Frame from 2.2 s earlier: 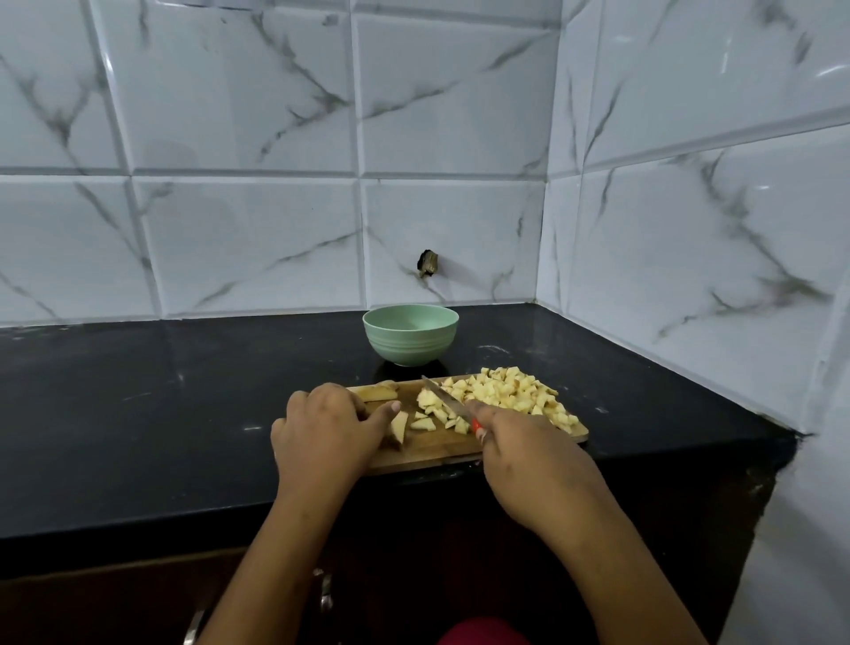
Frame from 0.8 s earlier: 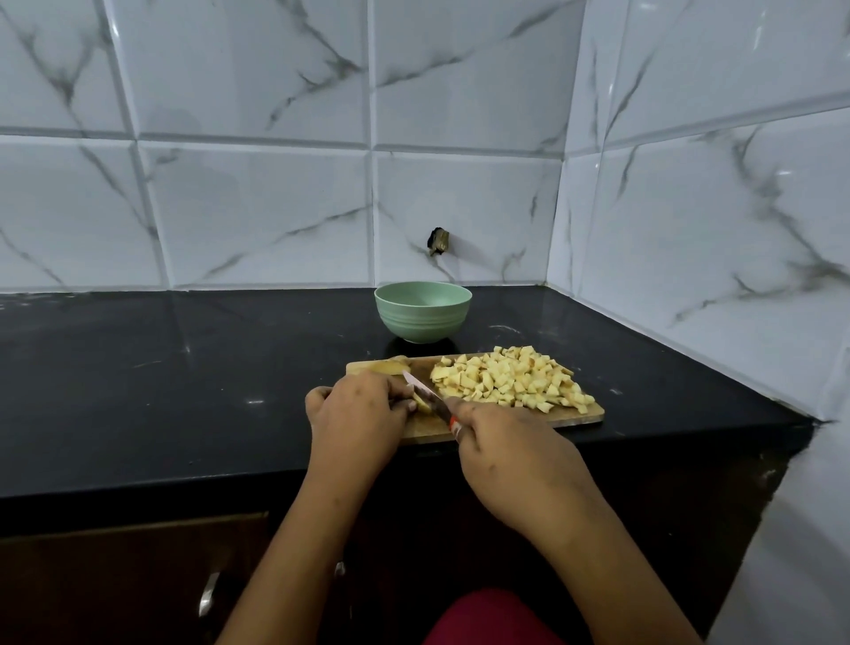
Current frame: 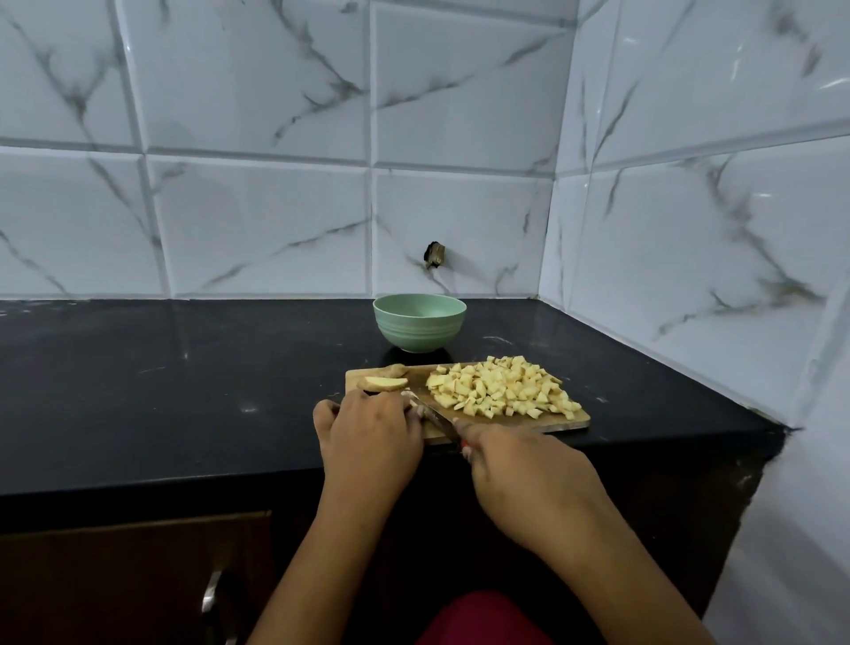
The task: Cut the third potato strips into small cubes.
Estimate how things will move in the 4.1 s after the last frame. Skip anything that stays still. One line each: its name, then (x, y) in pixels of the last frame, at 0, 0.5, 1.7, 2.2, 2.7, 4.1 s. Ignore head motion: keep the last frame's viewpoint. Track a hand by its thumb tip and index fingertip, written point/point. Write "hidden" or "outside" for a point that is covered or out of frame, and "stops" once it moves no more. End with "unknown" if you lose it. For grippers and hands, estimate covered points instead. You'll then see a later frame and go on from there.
red-handled knife: (442, 424) (468, 409) (453, 418) (453, 409) (447, 400) (460, 421)
potato wedge: (412, 404) (425, 399) (425, 416) (425, 409) (418, 411) hidden
left hand: (416, 395)/(410, 401) (394, 380)/(392, 379) (428, 409)/(410, 408) (431, 406)/(426, 407) (411, 398)/(413, 398) (418, 373)/(421, 367)
right hand: (468, 433)/(444, 398) (487, 414)/(470, 384) (474, 424)/(458, 384) (487, 429)/(464, 365) (481, 421)/(458, 359) (480, 419)/(458, 395)

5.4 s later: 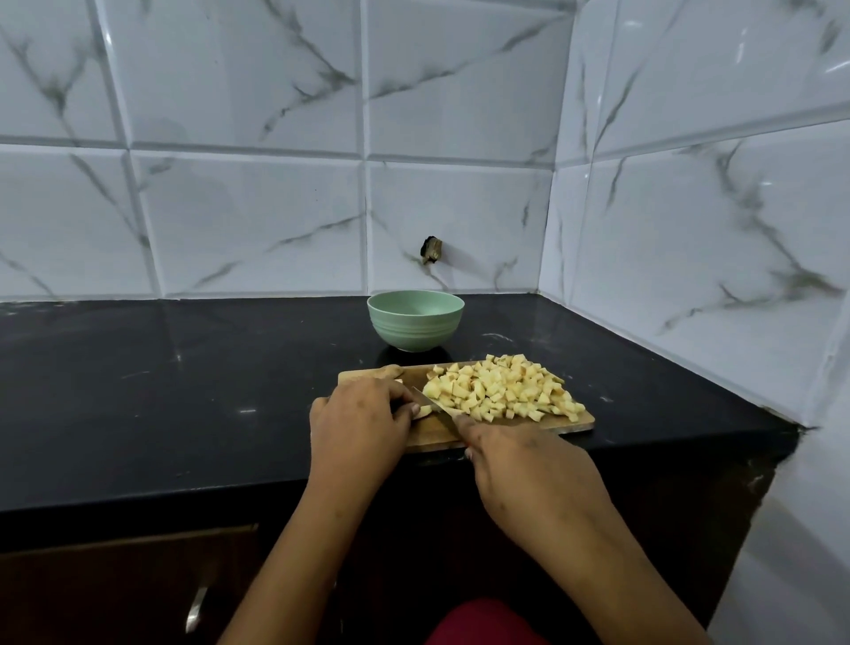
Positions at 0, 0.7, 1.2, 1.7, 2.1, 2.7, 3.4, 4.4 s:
red-handled knife: (448, 419) (424, 408) (419, 414) (424, 422) (415, 421) (455, 401) (463, 382) (420, 403)
potato strips: (421, 412) (419, 413) (413, 414) (406, 418) (403, 420) hidden hidden hidden
long potato slice: (371, 378) (371, 378) (371, 378) (371, 378) (371, 378) (376, 381) (381, 385) (398, 400)
left hand: (415, 388)/(418, 385) (418, 398)/(416, 397) (410, 405)/(414, 408) (400, 405)/(406, 410) (395, 402)/(399, 409) (415, 387)/(414, 382) (382, 384)/(381, 373) (405, 396)/(389, 379)
right hand: (480, 429)/(450, 374) (459, 437)/(430, 374) (462, 453)/(429, 379) (454, 453)/(433, 378) (444, 448)/(417, 385) (481, 407)/(459, 368) (485, 388)/(466, 371) (440, 410)/(426, 373)

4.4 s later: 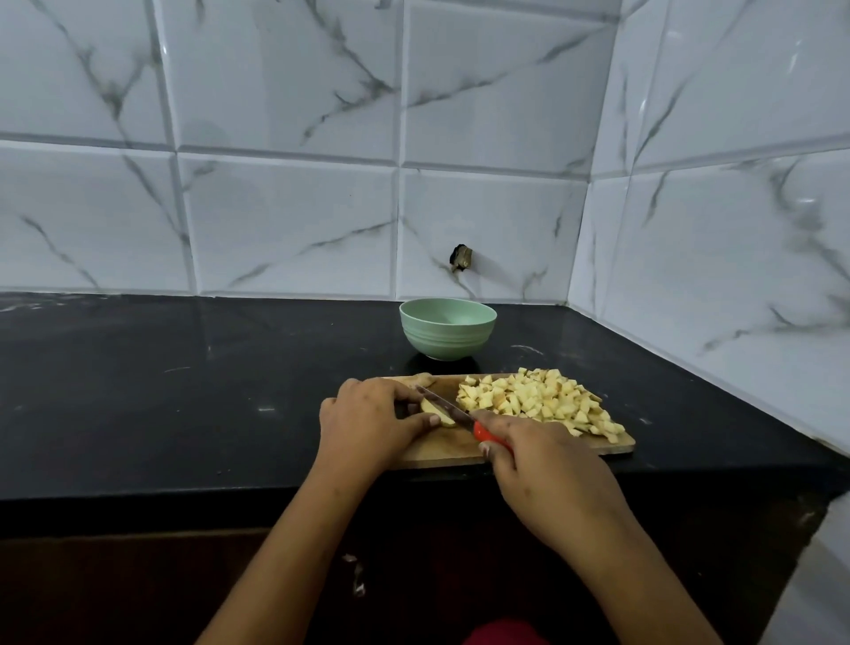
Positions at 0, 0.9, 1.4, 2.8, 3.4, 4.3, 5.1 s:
red-handled knife: (458, 415) (451, 424) (489, 418) (492, 391) (474, 347) (485, 350) (448, 415)
long potato slice: (436, 411) (423, 402) (427, 403) (444, 388) (458, 387) (439, 400) (441, 410)
left hand: (440, 406)/(423, 387) (427, 397)/(419, 380) (440, 402)/(432, 389) (447, 383)/(439, 373) (451, 386)/(460, 389) (436, 390)/(439, 383) (440, 395)/(439, 393)
right hand: (479, 424)/(464, 384) (494, 463)/(460, 401) (514, 427)/(496, 381) (510, 413)/(501, 374) (467, 372)/(471, 392) (485, 373)/(483, 371) (484, 445)/(459, 384)

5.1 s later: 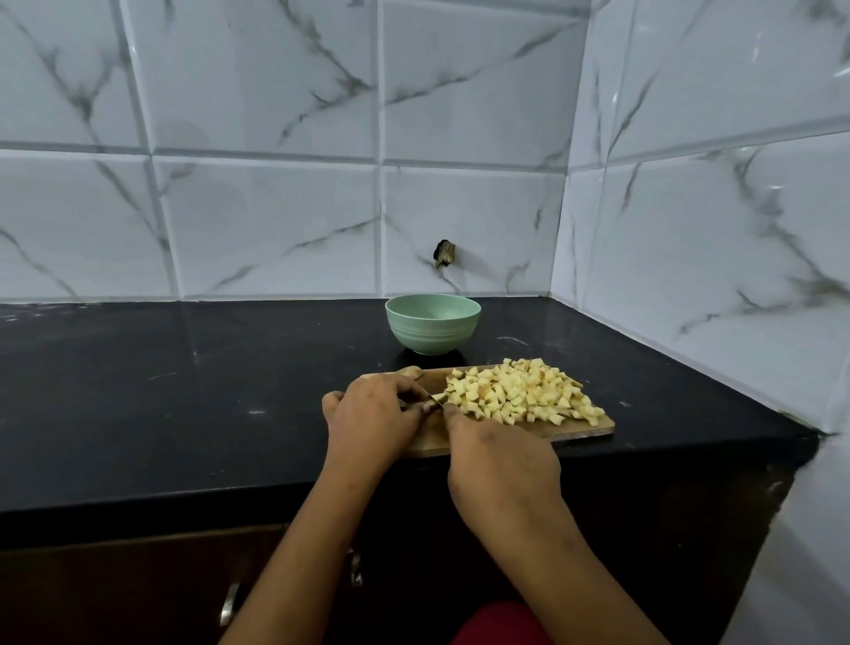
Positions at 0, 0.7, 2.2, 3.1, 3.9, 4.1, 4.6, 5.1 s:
red-handled knife: (436, 407) (429, 403) (422, 409) (442, 398) (434, 401) (430, 400) (416, 393) (438, 422)
long potato slice: (429, 403) (424, 403) (412, 407) hidden hidden hidden hidden hidden
potato end piece with skin: (410, 372) (410, 372) (410, 372) (411, 371) (418, 405) (418, 406) (413, 401) (411, 392)
left hand: (428, 388)/(427, 386) (422, 391)/(420, 393) (410, 399)/(408, 409) (414, 367)/(420, 360) (415, 394)/(415, 386) (415, 395)/(416, 388) (409, 394)/(418, 392) (393, 376)/(406, 369)
right hand: (471, 434)/(445, 377) (457, 425)/(432, 376) (451, 429)/(425, 380) (465, 407)/(446, 385) (452, 406)/(438, 385) (446, 408)/(435, 388) (430, 414)/(428, 408) (460, 436)/(445, 435)

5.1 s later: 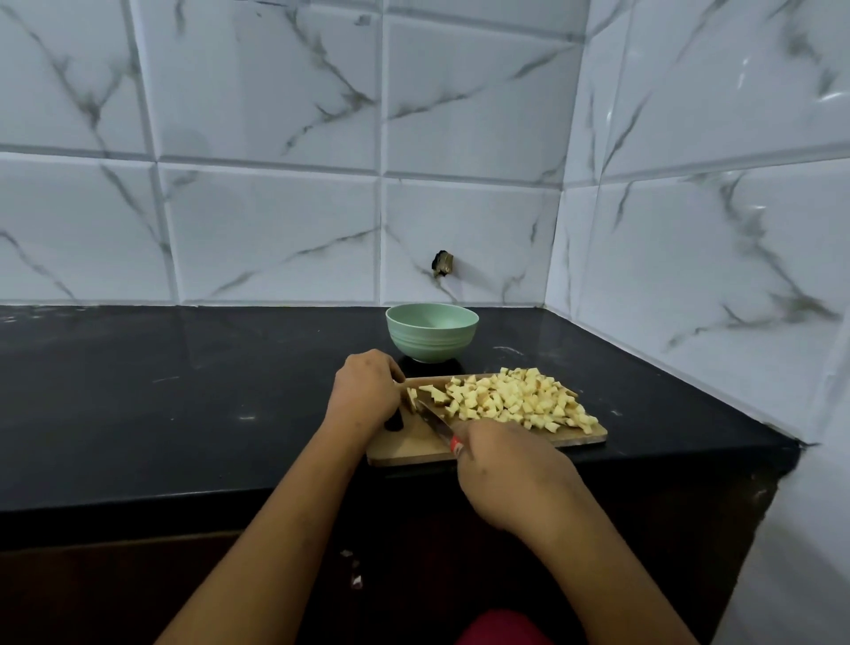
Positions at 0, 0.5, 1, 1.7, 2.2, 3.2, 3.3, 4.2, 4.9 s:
red-handled knife: (440, 427) (458, 409) (458, 417) (448, 419) (443, 416) (434, 417) (446, 410) stops
potato end piece with skin: (412, 399) (420, 404) (422, 415) (421, 416) (423, 415) (420, 413) (417, 412) (407, 374) (426, 412)
left hand: (394, 382)/(407, 376) (406, 387)/(418, 384) (428, 416)/(419, 411) (421, 405)/(423, 397) (419, 412)/(423, 406) (419, 411)/(412, 401) (422, 410)/(409, 395) (402, 373)/(423, 365) (423, 409)/(418, 377)
right hand: (461, 441)/(446, 441) (476, 415)/(459, 412) (473, 425)/(458, 406) (472, 421)/(455, 382) (468, 429)/(449, 376) (463, 432)/(438, 395) (467, 424)/(447, 392) (477, 416)/(458, 396) (478, 424)/(458, 380)

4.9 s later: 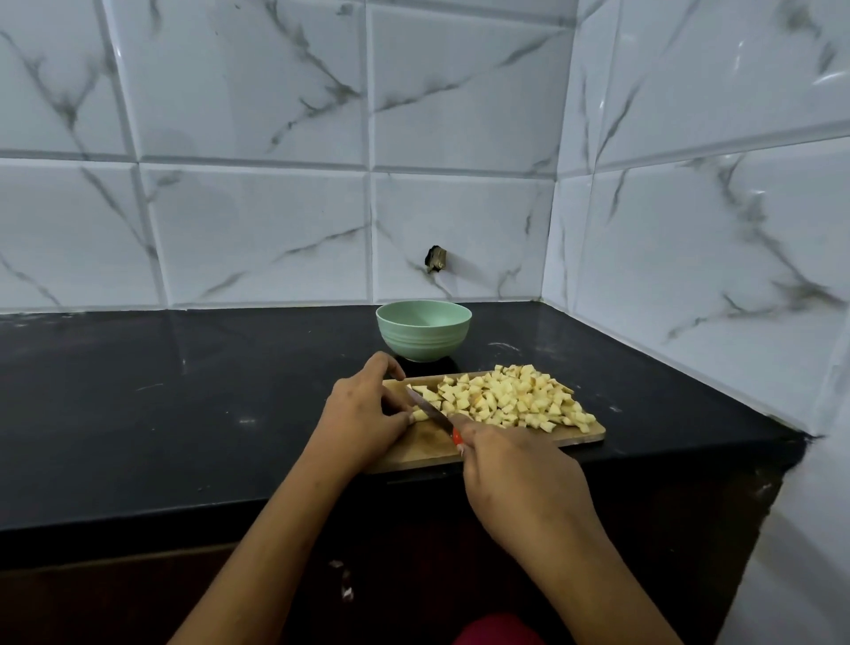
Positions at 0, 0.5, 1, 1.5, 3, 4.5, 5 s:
red-handled knife: (438, 418) (434, 416) (424, 420) (428, 427) (432, 439) (453, 418) (506, 400)
left hand: (413, 411)/(407, 379) (409, 413)/(395, 384) (407, 407)/(390, 385) (407, 402)/(388, 381) (399, 405)/(388, 385) (409, 410)/(406, 385) (408, 394)/(408, 380)
right hand: (468, 427)/(447, 381) (469, 440)/(443, 376) (458, 447)/(431, 396) (457, 454)/(436, 418) (455, 457)/(437, 441) (480, 418)/(457, 392) (521, 420)/(502, 377)

